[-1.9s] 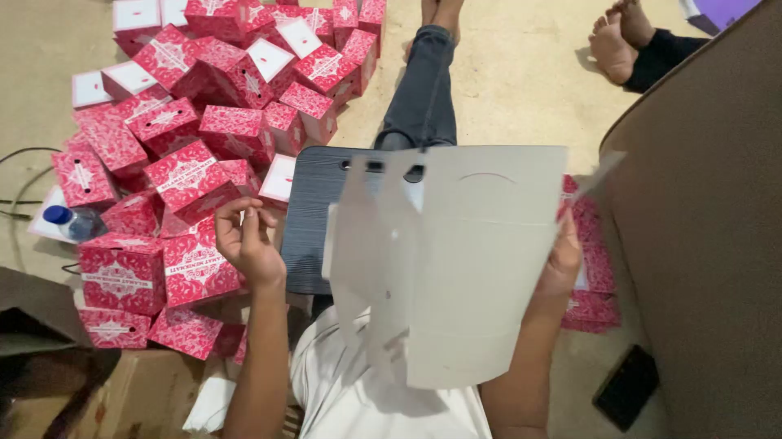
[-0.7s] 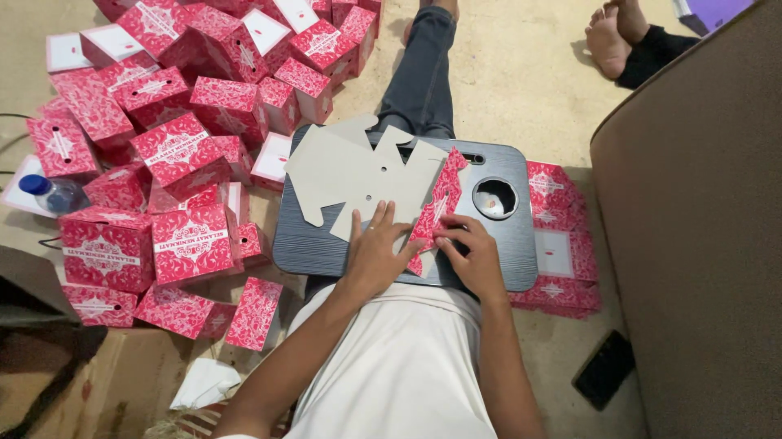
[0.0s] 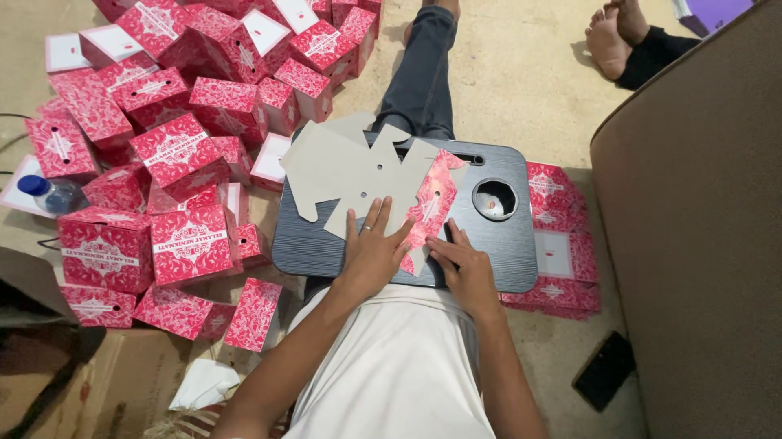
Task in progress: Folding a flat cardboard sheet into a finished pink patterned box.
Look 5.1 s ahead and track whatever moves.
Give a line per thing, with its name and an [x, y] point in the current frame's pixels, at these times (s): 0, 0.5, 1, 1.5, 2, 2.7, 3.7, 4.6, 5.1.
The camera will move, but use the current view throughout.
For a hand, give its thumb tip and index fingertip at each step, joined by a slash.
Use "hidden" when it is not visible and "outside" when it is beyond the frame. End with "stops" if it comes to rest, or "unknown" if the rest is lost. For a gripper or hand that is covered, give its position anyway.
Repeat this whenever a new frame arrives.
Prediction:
pink patterned cardboard box blank: [373, 191] [374, 192] [375, 192] [373, 193] [378, 192] [379, 193] [394, 200] [393, 207] [409, 221]
left hand: [409, 244]/[414, 222] [413, 244]/[415, 221] [412, 245]/[415, 221] [410, 244]/[413, 221] [417, 248]/[403, 215] [411, 241]/[399, 236] [384, 222]/[382, 233] [354, 215]/[352, 203] [373, 237]/[377, 216]
right hand: [433, 254]/[424, 242] [449, 221]/[441, 210] [451, 206]/[447, 196] [434, 248]/[428, 234] [424, 272]/[414, 259] [431, 262]/[430, 260] [431, 261]/[429, 258] [430, 262]/[429, 261] [439, 264]/[447, 263]

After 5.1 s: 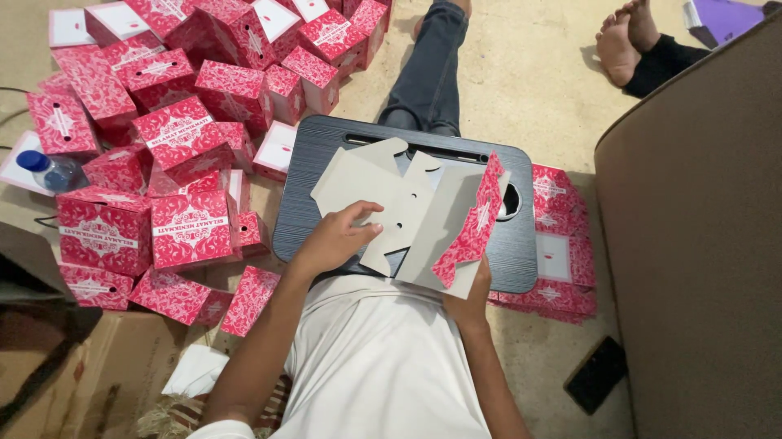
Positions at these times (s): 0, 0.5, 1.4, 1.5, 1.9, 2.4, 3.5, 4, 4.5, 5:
pink patterned cardboard box blank: [413, 216] [392, 191] [381, 194] [383, 195] [378, 197] [380, 198] [432, 203] [440, 228] [474, 234] [469, 221]
left hand: [377, 229]/[382, 209] [403, 235]/[405, 200] [352, 218]/[347, 178] [354, 218]/[353, 179] [394, 239]/[385, 203] [395, 240]/[383, 201] [378, 223]/[381, 191] [385, 229]/[374, 190] [436, 266]/[421, 269] [393, 235]/[382, 203]
right hand: [441, 260]/[449, 259] [429, 233]/[428, 212] [393, 271]/[386, 252] [393, 269]/[388, 251] [411, 261]/[405, 236] [433, 201]/[425, 177] [426, 269]/[424, 255] [437, 266]/[432, 286] [473, 264]/[452, 299] [479, 253]/[469, 258]

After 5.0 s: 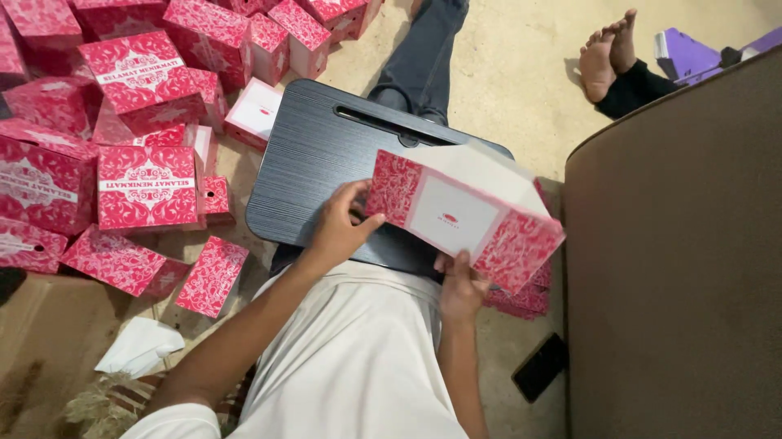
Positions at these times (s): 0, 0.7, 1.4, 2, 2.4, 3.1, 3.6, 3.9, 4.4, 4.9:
pink patterned cardboard box blank: [462, 215] [426, 234] [441, 236] [423, 228] [407, 222] [408, 185] [430, 198] [406, 200] [404, 182] [401, 182]
left hand: [383, 220]/[374, 185] [375, 226]/[382, 170] [362, 217]/[364, 154] [359, 225]/[381, 166] [362, 229]/[375, 166] [399, 267]/[394, 270] [416, 239]/[402, 267] [413, 258]/[391, 283] [400, 230]/[396, 260] [400, 235]/[399, 264]
right hand: [467, 248]/[456, 252] [429, 255]/[432, 233] [432, 273]/[454, 248] [420, 264]/[468, 225] [422, 251]/[421, 251] [412, 227]/[409, 238] [419, 234]/[409, 255] [449, 231]/[422, 262] [471, 215]/[455, 237] [412, 224]/[404, 241]

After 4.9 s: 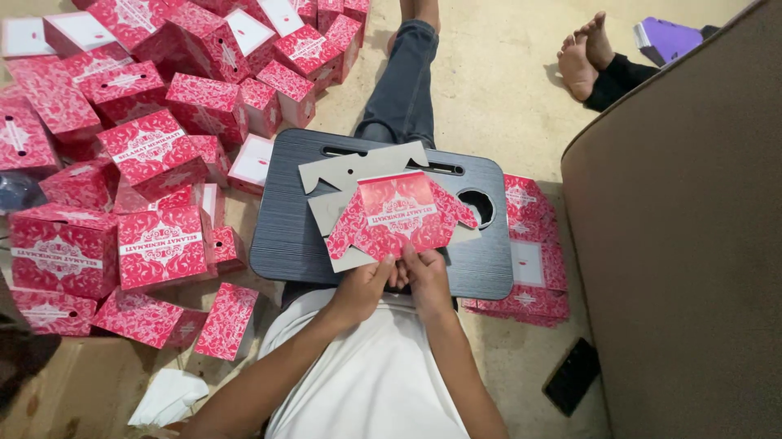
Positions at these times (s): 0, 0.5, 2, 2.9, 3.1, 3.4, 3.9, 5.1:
pink patterned cardboard box blank: [389, 207] [397, 196] [375, 185] [371, 186] [371, 186] [372, 185] [376, 187] [383, 186]
left hand: [395, 257]/[398, 285] [401, 259]/[403, 282] [352, 280]/[368, 263] [380, 283]/[379, 217] [384, 283]/[375, 233] [383, 286]/[376, 234] [384, 284]/[378, 233] [381, 282]/[384, 232]
right hand: [405, 245]/[401, 263] [475, 194]/[453, 196] [423, 251]/[438, 224] [397, 289]/[379, 272] [404, 286]/[379, 268] [414, 261]/[389, 239] [412, 295]/[383, 271] [418, 251]/[396, 232]

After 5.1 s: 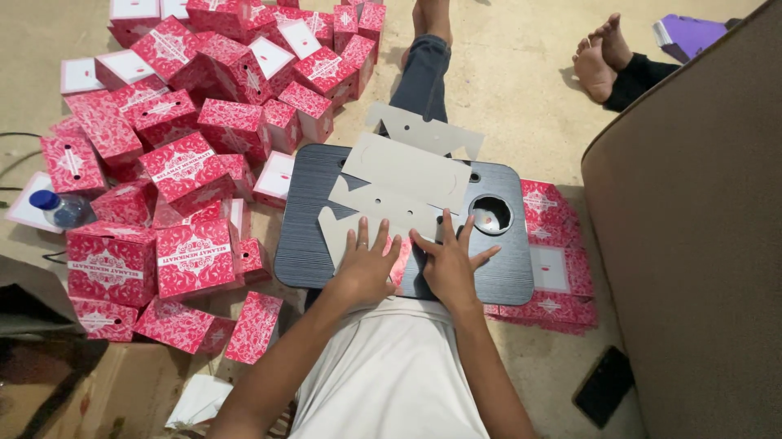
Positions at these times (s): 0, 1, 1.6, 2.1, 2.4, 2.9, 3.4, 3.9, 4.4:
pink patterned cardboard box blank: [397, 195] [409, 198] [414, 215] [415, 212] [415, 210] [415, 211] [412, 217] [410, 235] [408, 237]
left hand: [397, 289]/[398, 240] [397, 263]/[405, 241] [396, 267]/[400, 232] [396, 263]/[407, 239] [397, 263]/[407, 237] [406, 272]/[406, 238] [385, 278]/[392, 255] [363, 290]/[378, 264] [415, 298]/[429, 266]
right hand: [434, 257]/[411, 240] [417, 286]/[443, 247] [396, 282]/[403, 247] [401, 283]/[410, 247] [414, 265]/[433, 227] [409, 292]/[433, 249] [425, 283]/[439, 255] [418, 291]/[427, 258] [442, 295]/[445, 266]

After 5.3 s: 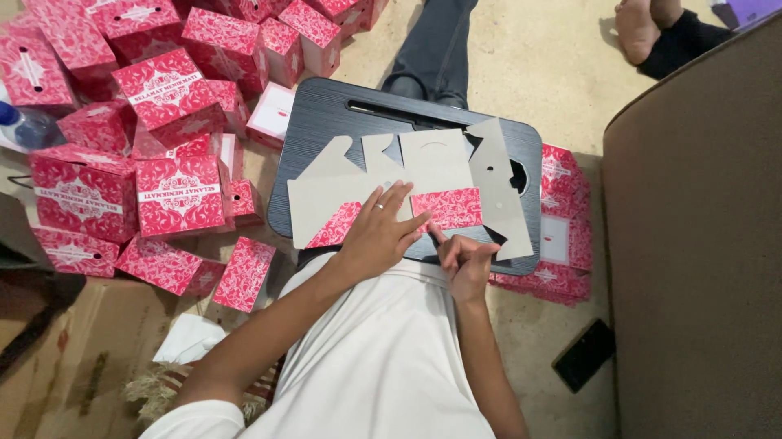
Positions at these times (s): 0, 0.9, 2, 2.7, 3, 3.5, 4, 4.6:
pink patterned cardboard box blank: [409, 193] [384, 173] [372, 150] [374, 146] [377, 164] [368, 173] [361, 186] [361, 186]
left hand: [421, 235]/[427, 216] [400, 231]/[403, 203] [411, 157]/[425, 148] [405, 157]/[421, 154] [395, 180]/[416, 182] [384, 201]/[407, 199] [422, 244]/[440, 209] [439, 245]/[434, 238]
right hand: [508, 244]/[441, 264] [465, 179]/[437, 214] [396, 202]/[408, 230] [321, 287]/[353, 293] [356, 252]/[377, 274] [435, 214]/[425, 244] [459, 274]/[464, 224] [455, 238]/[474, 218]

